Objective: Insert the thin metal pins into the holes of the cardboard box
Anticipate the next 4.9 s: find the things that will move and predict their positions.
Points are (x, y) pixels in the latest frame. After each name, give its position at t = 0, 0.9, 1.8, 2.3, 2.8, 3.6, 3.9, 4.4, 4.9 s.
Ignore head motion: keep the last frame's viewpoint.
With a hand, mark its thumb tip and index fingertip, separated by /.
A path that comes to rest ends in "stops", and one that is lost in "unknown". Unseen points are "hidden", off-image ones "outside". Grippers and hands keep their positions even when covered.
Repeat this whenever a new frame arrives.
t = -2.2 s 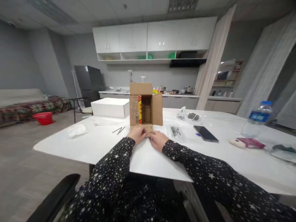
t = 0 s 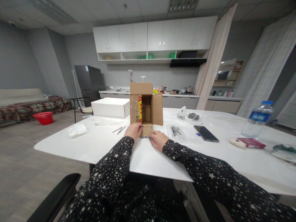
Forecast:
left hand: (141, 127)/(143, 128) (141, 127)/(142, 127) (141, 127)/(142, 128) (141, 126)/(141, 124) (142, 124)/(141, 124) (142, 125)/(142, 124) (141, 126)/(142, 125) (141, 127)/(141, 128) (147, 137)/(146, 138)

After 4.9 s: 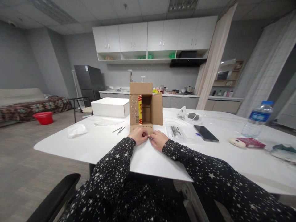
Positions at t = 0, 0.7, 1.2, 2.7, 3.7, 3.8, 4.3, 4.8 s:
thin metal pin: (148, 136) (148, 136) (148, 135) (146, 126) (144, 126) stops
left hand: (147, 137)/(146, 138) (147, 137)/(146, 137) (148, 136)/(146, 137) (146, 128)/(146, 128) (145, 127)/(145, 127) (145, 127)/(146, 127) (144, 127)/(144, 128) (143, 127)/(143, 127)

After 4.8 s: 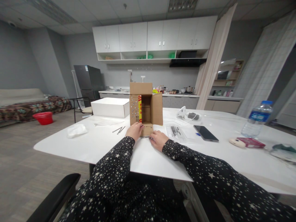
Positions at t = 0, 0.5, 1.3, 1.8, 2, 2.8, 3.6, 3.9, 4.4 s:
left hand: (143, 126)/(143, 127) (142, 127)/(144, 127) (142, 126)/(142, 124) (143, 124)/(143, 124) (143, 124)/(143, 124) (142, 126)/(143, 126) (142, 128)/(143, 128) (143, 129)/(143, 128) (147, 134)/(147, 134)

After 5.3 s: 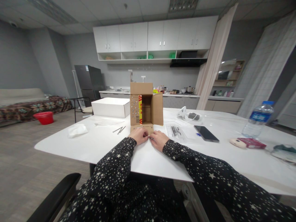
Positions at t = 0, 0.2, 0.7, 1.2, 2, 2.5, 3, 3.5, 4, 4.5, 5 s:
thin metal pin: (148, 136) (148, 136) (148, 136) (146, 131) (143, 126) stops
left hand: (148, 137)/(147, 137) (148, 137)/(147, 137) (147, 137)/(146, 137) (147, 133)/(146, 134) (144, 126)/(145, 125) stops

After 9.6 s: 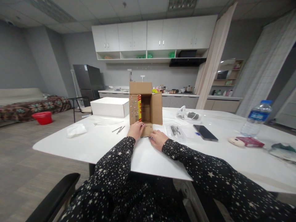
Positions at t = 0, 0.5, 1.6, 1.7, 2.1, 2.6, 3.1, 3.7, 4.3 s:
left hand: (145, 125)/(145, 126) (145, 123)/(145, 128) (141, 123)/(143, 123) (141, 123)/(143, 123) (142, 124)/(143, 124) (142, 125)/(143, 126) (142, 126)/(144, 125) (143, 127)/(144, 127) (148, 135)/(148, 136)

